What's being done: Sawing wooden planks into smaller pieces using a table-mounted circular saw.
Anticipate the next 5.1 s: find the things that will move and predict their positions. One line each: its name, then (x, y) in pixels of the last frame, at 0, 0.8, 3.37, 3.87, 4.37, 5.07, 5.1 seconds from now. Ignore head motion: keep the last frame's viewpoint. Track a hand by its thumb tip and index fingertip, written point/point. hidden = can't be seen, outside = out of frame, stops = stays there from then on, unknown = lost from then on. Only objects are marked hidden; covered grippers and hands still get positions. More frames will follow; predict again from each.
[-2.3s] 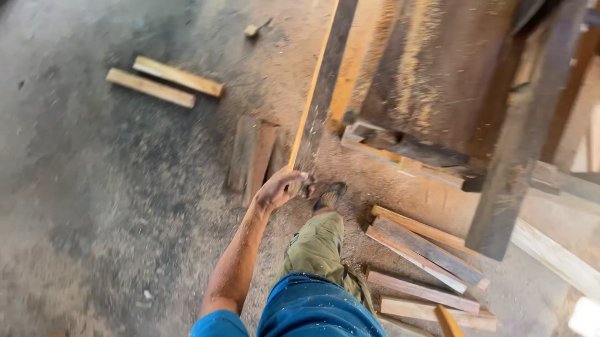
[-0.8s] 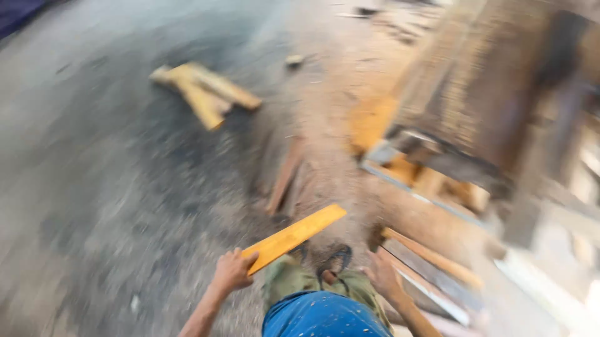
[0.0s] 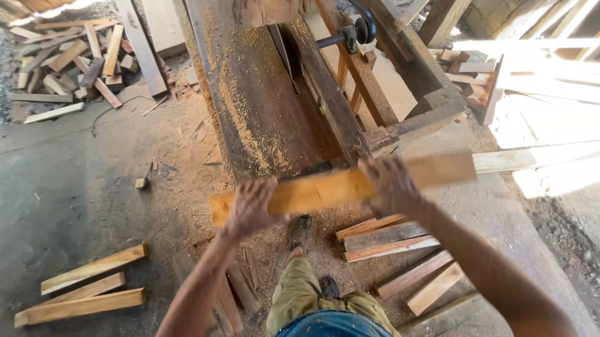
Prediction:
thin yellow wooden slat with a dark face: (342, 187) (297, 100) hidden hidden hidden hidden hidden
left hand: (286, 220)/(273, 179) (266, 130)/(252, 104) (151, 240)/(146, 247) (290, 299)/(287, 300) unknown
right hand: (359, 207)/(363, 162) (329, 100)/(324, 76) unknown

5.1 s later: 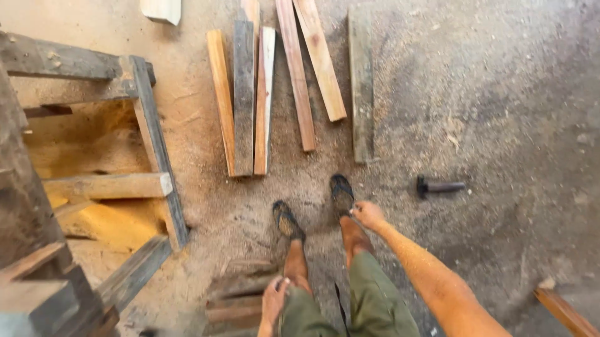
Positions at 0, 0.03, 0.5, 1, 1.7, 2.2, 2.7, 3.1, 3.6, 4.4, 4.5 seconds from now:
thick pinkish-brown wooden plank: (295, 73) (295, 73) (295, 73) (318, 115) (267, 261) (159, 301) outside outside outside outside outside
right hand: (350, 208)/(355, 200) (348, 207)/(353, 199) (305, 143)/(327, 125) (327, 159)/(328, 154) outside/(344, 329) outside outside outside outside outside/(32, 309) outside/(21, 312)

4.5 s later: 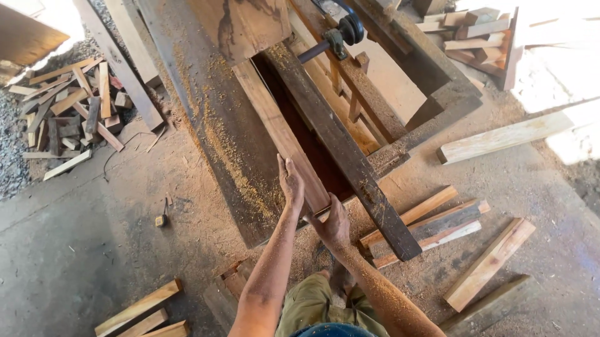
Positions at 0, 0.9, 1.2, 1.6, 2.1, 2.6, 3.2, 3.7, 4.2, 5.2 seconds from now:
thick pinkish-brown wooden plank: (278, 131) (275, 123) (275, 120) (273, 114) (269, 107) (268, 101) (281, 119) (290, 139) (282, 128) (272, 113)
left hand: (289, 159)/(278, 153) (283, 140)/(270, 138) (278, 133)/(267, 129) (272, 125)/(262, 122) (264, 112)/(254, 109) (257, 93)/(249, 93) (280, 131)/(269, 128) (297, 158)/(284, 153) (285, 143)/(274, 138) (261, 109)/(253, 106)
right hand: (305, 216)/(331, 193) (301, 199)/(324, 176) (297, 192)/(322, 168) (294, 186)/(313, 171) (283, 174)/(302, 158) (277, 153)/(296, 137) (304, 199)/(318, 183) (324, 234)/(336, 213) (314, 215)/(326, 193) (285, 171)/(302, 151)

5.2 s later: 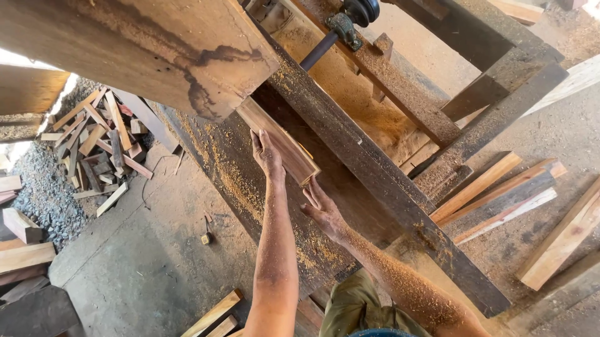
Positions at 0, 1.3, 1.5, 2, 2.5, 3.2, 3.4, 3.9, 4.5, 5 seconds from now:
thick pinkish-brown wooden plank: (273, 136) (266, 122) (257, 126) (219, 113) (260, 189) (315, 222) (317, 217) (313, 194) (315, 183) (313, 180)
left hand: (261, 131)/(251, 127) (238, 105)/(236, 102) (226, 116)/(232, 113) (238, 149)/(247, 144) (263, 220)/(279, 198) (341, 250)/(336, 244) (356, 250)/(341, 243) (321, 224)/(315, 211) (324, 220)/(318, 207) (319, 215)/(313, 202)
right hand: (301, 207)/(315, 174) (272, 171)/(283, 138) (273, 181)/(272, 148) (289, 229)/(291, 197) (378, 325)/(370, 285) (389, 331)/(410, 267) (382, 312)/(394, 264) (380, 276)/(383, 254) (390, 277)/(388, 258) (382, 270)/(388, 252)

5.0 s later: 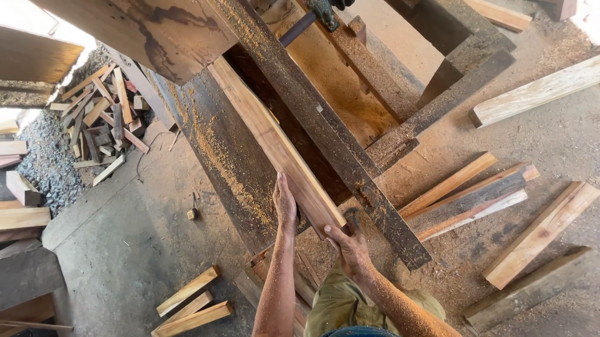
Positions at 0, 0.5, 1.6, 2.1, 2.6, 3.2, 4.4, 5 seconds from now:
thick pinkish-brown wooden plank: (276, 146) (274, 144) (264, 130) (278, 149) (277, 150) (267, 129) (267, 208) (238, 256)
left hand: (279, 180)/(279, 171) (274, 172)/(274, 164) (254, 139)/(256, 134) (279, 172)/(280, 166) (278, 176)/(278, 172) (256, 142)/(259, 138) (271, 225)/(297, 199) (256, 274)/(280, 239)
right hand: (328, 230)/(344, 220) (320, 221)/(340, 220) (300, 187)/(313, 180) (327, 227)/(339, 219) (328, 230)/(342, 221) (301, 189)/(313, 183) (336, 287)/(340, 262) (274, 326)/(268, 320)

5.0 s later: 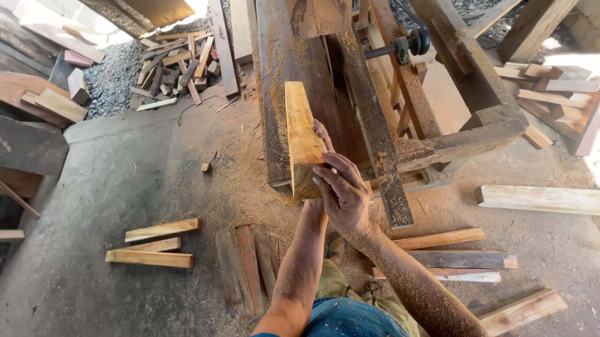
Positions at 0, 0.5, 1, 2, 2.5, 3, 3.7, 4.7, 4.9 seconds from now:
thick pinkish-brown wooden plank: (306, 139) (330, 150) (342, 165) (345, 151) (345, 136) (342, 119) (344, 150) (340, 114) (339, 109)
left hand: (297, 174)/(323, 165) (315, 172)/(337, 170) (337, 188)/(331, 186) (337, 177)/(333, 176) (340, 158)/(333, 158) (338, 136)/(330, 139) (340, 174)/(333, 170) (334, 127)/(329, 130) (333, 119)/(330, 120)
right hand: (317, 177)/(318, 168) (346, 222)/(363, 200) (353, 251)/(361, 248) (361, 233)/(365, 236) (359, 213)/(362, 218) (354, 187)/(360, 193) (359, 231)/(362, 236) (352, 173)/(359, 184) (349, 166)/(355, 178)

